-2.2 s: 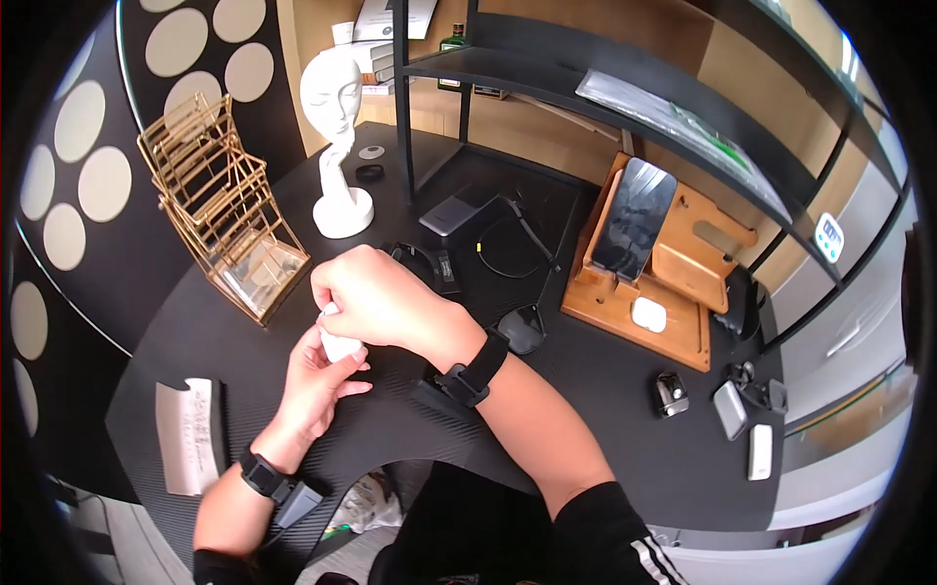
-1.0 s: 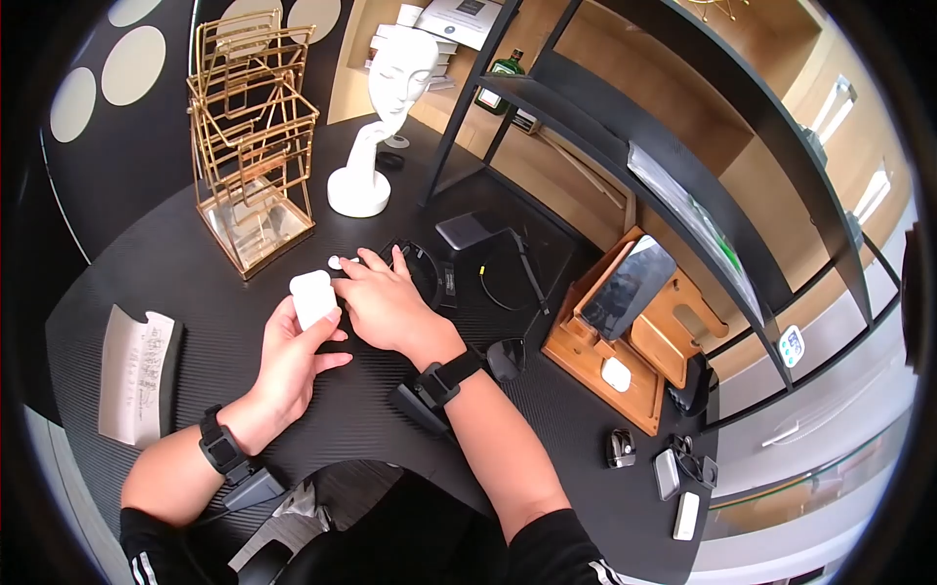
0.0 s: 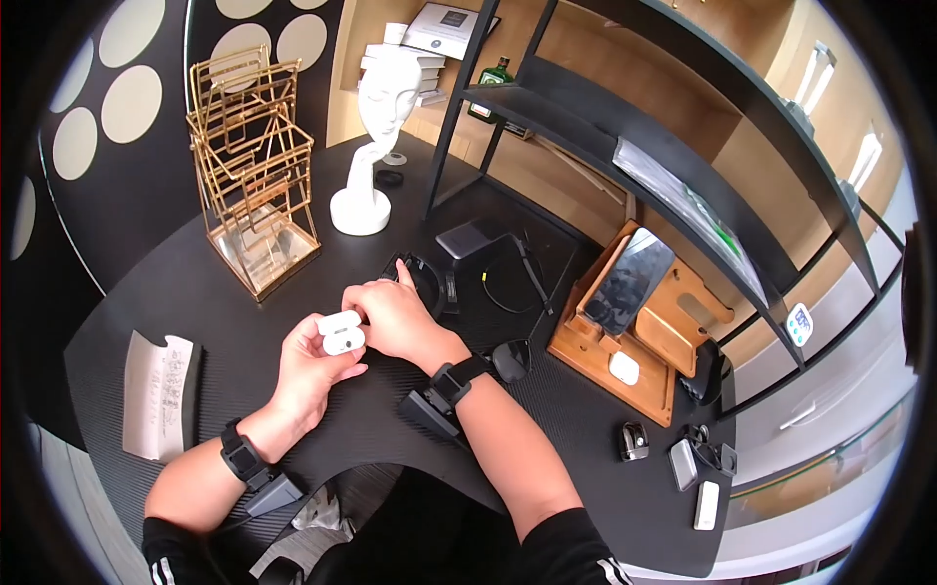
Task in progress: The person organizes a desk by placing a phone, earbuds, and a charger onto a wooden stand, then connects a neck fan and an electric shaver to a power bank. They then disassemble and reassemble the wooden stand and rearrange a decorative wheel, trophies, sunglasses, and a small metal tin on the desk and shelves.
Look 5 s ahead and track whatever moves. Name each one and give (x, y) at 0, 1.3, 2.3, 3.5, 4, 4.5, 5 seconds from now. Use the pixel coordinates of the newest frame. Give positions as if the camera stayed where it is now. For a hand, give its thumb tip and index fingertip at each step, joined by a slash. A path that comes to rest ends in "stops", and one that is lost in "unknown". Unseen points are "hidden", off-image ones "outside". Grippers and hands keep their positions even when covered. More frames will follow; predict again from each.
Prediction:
white earbud charging case: (341, 332) (621, 390) (625, 425) stops
white wireless earbud: hidden (648, 430) (662, 420) stops
left hand: (359, 348)/(347, 326) (628, 418)/(624, 397) (624, 446)/(630, 430) stops
right hand: (359, 328)/(355, 316) (646, 438)/(655, 399) (649, 432)/(660, 411) stops

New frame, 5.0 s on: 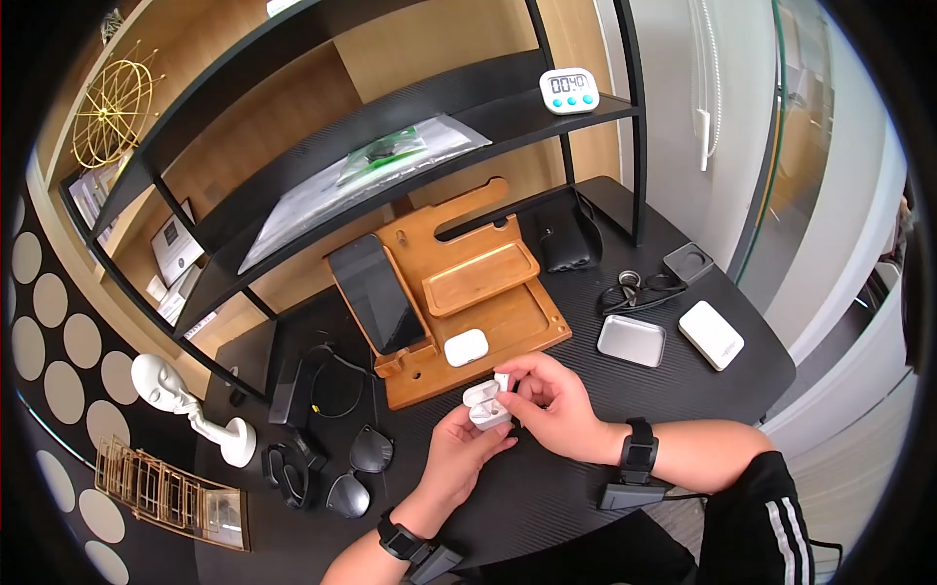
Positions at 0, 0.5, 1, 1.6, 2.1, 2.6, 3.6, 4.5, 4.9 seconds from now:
left hand: (503, 425)/(501, 400) (501, 424)/(501, 399) (501, 423)/(502, 401) (502, 423)/(504, 400) (499, 420)/(501, 398) (498, 420)/(501, 398) (508, 424)/(510, 405) (472, 401)/(496, 400) (469, 400)/(492, 401)
right hand: (503, 401)/(497, 374) (502, 395)/(494, 372) (498, 410)/(491, 385) (500, 411)/(494, 393) (503, 405)/(497, 394) (503, 405)/(497, 395) (503, 400)/(492, 364) (491, 415)/(483, 385) (493, 421)/(471, 390)

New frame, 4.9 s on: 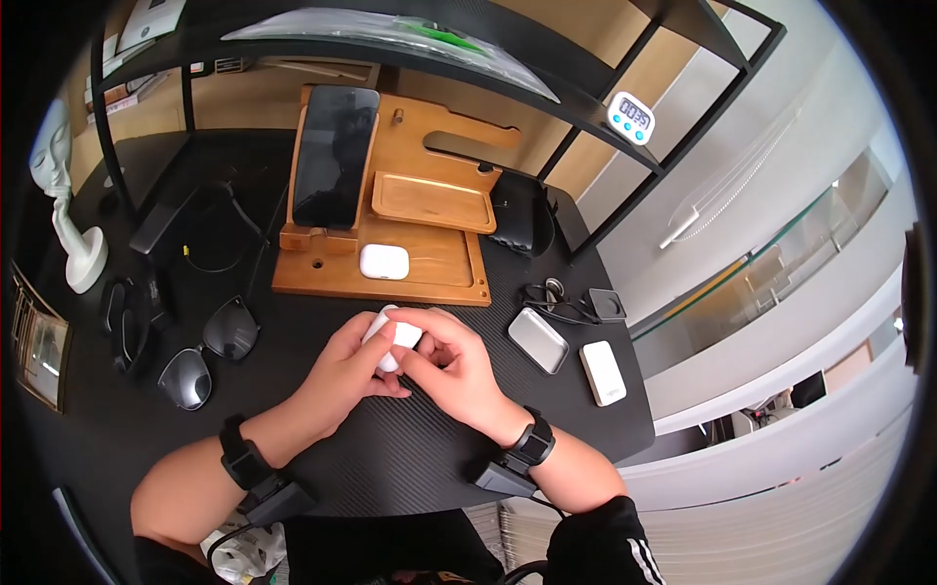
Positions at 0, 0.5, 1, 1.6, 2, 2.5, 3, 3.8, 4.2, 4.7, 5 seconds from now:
white earbud charging case: (391, 339) (451, 266) (424, 245) (386, 233) stops
left hand: (389, 321)/(404, 334) (383, 319)/(404, 338) (389, 329)/(406, 341) (393, 330)/(408, 343) (392, 330)/(408, 344) (392, 333)/(407, 344) (395, 336)/(405, 345) (399, 345)/(409, 346) (402, 349)/(412, 346) stops
right hand: (399, 356)/(393, 311) (459, 264)/(464, 250) (412, 252)/(427, 240) (377, 260)/(406, 227) (377, 259)/(401, 224) (414, 294)/(431, 234) (460, 396)/(445, 401) (471, 427)/(453, 415) (483, 424)/(460, 407) (494, 418)/(463, 401) (523, 391)/(490, 376)

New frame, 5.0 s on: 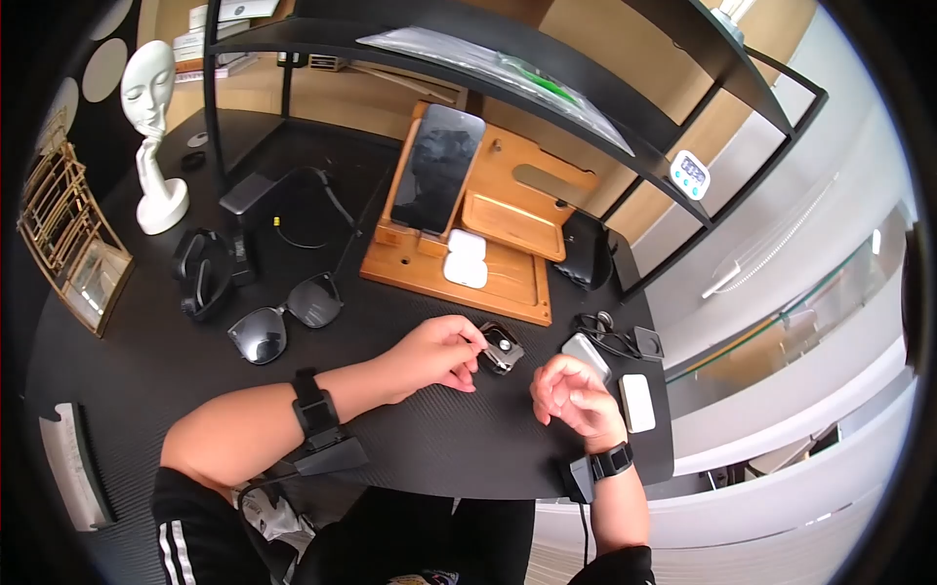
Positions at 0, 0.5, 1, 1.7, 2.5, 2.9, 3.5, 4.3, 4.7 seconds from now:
white magnetic battery pack: (637, 402) (636, 399) (643, 392) (579, 315) (514, 278) (510, 271) stops
silver tin lid: (586, 355) (586, 355) (586, 355) (586, 355) (586, 355) (586, 355) (586, 355) (578, 359) (566, 338)
left hand: (480, 348)/(484, 351) (477, 349)/(482, 350) (475, 351)/(482, 350) (479, 351)/(483, 351) (479, 350)/(483, 350) (478, 350)/(484, 350) (478, 352)/(484, 352) (477, 349)/(484, 350) (483, 329)/(484, 345)
right hand: (578, 392)/(551, 378) (630, 417)/(653, 393) (643, 400)/(650, 391) (614, 298)/(560, 299) (512, 294)/(531, 267) (494, 293)/(525, 263) (525, 297)/(542, 276) (576, 386)/(596, 349) (572, 363)/(579, 334)

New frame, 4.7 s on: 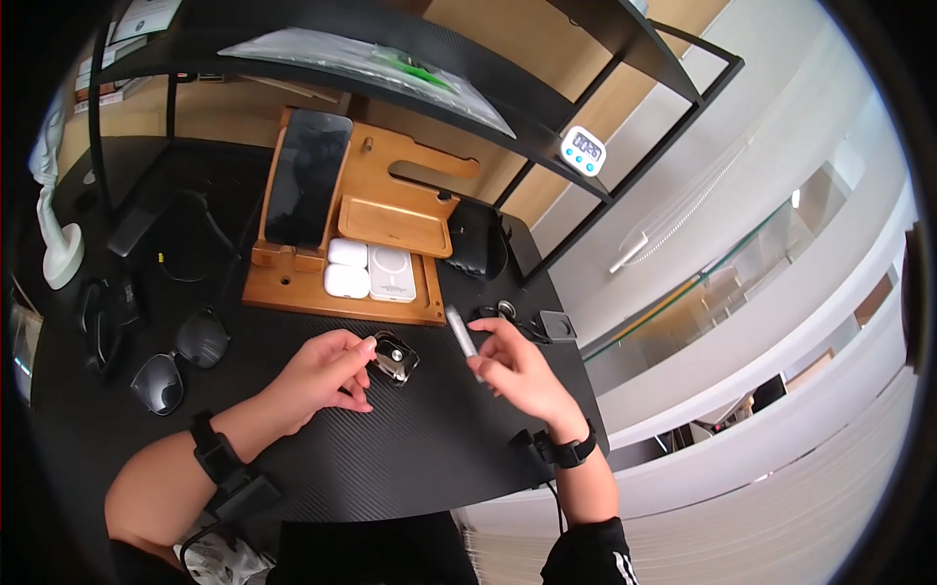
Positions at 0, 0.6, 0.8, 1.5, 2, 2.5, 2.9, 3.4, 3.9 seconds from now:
silver tin lid: (463, 338) (352, 368) (353, 371) (361, 372) (360, 368) (364, 369) (371, 381) (385, 412) (386, 455)
tin base with black foam insert: (558, 325) (558, 325) (558, 325) (558, 325) (558, 325) (558, 325) (558, 325) (558, 325) (537, 317)
metal ring-shaped gadget: (505, 310) (505, 310) (505, 310) (505, 310) (505, 310) (505, 315) (504, 318) (533, 283) hidden
left hand: (367, 345)/(374, 360) (366, 343)/(378, 348) (367, 351)/(380, 352) (375, 355)/(380, 351) (364, 347)/(371, 344) (368, 352)/(370, 348) (374, 369)/(374, 362) (387, 411)/(384, 394) (382, 427)/(390, 397)
right hand: (469, 365)/(474, 332) (367, 393)/(362, 345) (374, 391)/(364, 356) (394, 380)/(371, 361) (440, 329)/(441, 294) (515, 309)/(522, 303) (513, 316)/(518, 317) (534, 282)/(529, 289) (550, 299)/(562, 301)

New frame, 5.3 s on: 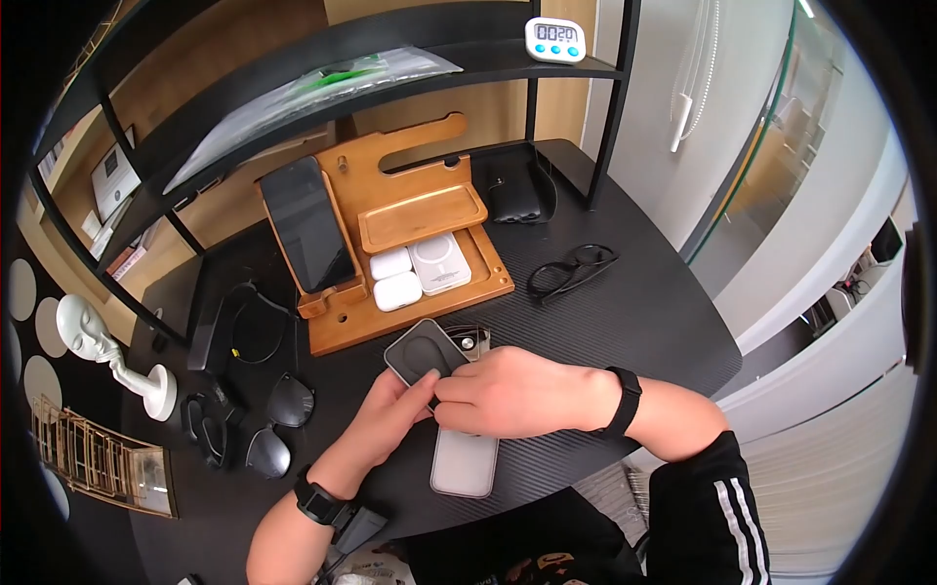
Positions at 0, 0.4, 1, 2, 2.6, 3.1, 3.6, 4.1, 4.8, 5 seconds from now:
tin base with black foam insert: (425, 358) (424, 357) (442, 374) (439, 372) (435, 371) (437, 371) (442, 372) (446, 376) (452, 386) (453, 386)
metal ring-shaped gadget: hidden hidden (456, 361) (442, 344) (443, 345) (437, 369) (441, 374) (440, 377) (445, 379) (447, 379)
left hand: (428, 373)/(445, 360) (420, 357)/(445, 357) (413, 353)/(445, 357) (407, 347)/(446, 350) (404, 344)/(447, 351) (408, 348)/(447, 353) (415, 353)/(443, 351) (417, 356)/(448, 361) (427, 364)/(450, 364) (431, 368)/(452, 365)
right hand: (468, 415)/(456, 409) (463, 404)/(438, 384) (453, 384)/(435, 351) (457, 345)/(438, 319) (460, 362)/(442, 342) (456, 378)/(429, 350) (458, 372)/(429, 341) (455, 385)/(422, 344) (457, 378)/(423, 336) (458, 371)/(426, 334)

